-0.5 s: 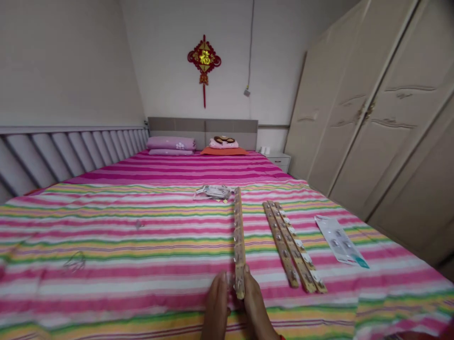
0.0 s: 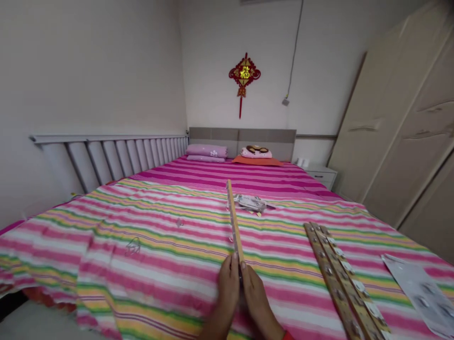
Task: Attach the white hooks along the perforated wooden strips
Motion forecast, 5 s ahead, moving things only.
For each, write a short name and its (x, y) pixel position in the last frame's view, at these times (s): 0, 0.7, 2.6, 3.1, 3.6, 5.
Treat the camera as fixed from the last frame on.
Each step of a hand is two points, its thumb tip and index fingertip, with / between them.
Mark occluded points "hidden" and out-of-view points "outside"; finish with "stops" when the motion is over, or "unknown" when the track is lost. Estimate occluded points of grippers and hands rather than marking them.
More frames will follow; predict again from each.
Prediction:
perforated wooden strip: (235, 225) (216, 223) hidden (228, 251) (223, 245) (224, 252)
perforated wooden strip: (327, 274) (327, 274) (327, 274) (327, 274) (327, 274) (297, 256)
left hand: (236, 253)/(242, 263) (209, 214)/(213, 221) (198, 204)/(202, 207) (235, 256)/(228, 242) (224, 250)/(226, 239) (233, 249)/(232, 243)
right hand: (242, 263)/(233, 267) (224, 245)/(222, 260) unknown

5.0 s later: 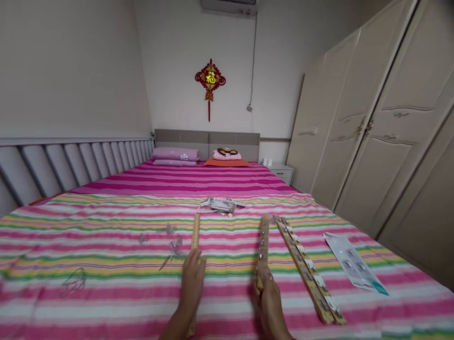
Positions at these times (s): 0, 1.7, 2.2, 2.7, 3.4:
perforated wooden strip: (263, 250) (181, 235) (179, 240) (204, 264) (202, 260)
left hand: (204, 257)/(203, 251) (167, 217)/(167, 219) (162, 219)/(167, 220) (196, 258)/(197, 248) (204, 267)/(206, 257)

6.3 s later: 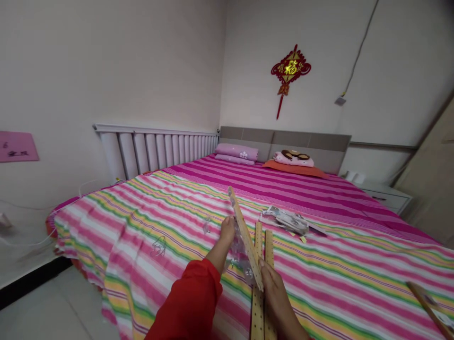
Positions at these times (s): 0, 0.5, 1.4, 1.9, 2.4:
perforated wooden strip: (245, 236) (239, 239) (250, 230) (295, 284) (291, 312)
left hand: (233, 213)/(235, 221) (216, 192)/(223, 200) (249, 247)/(252, 248) (260, 301)/(262, 295) (258, 320)/(258, 298)
right hand: (258, 261)/(250, 259) (256, 276)/(248, 264) (260, 255)/(252, 246) outside/(304, 322) outside

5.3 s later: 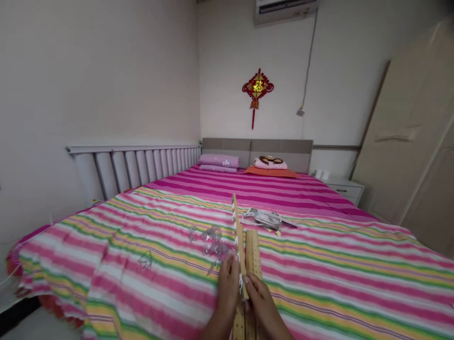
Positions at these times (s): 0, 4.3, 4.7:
perforated wooden strip: (239, 244) hidden (275, 301)
left hand: (238, 255)/(238, 255) (208, 238)/(206, 238) outside/(255, 314)

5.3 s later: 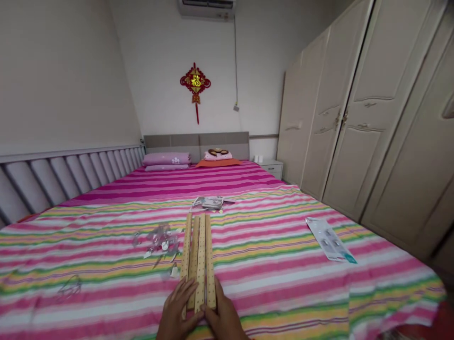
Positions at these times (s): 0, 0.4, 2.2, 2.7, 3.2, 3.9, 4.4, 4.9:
small white hook: (175, 271) (175, 271) (175, 271) (175, 271) (175, 271) (170, 266) (166, 262) (187, 272)

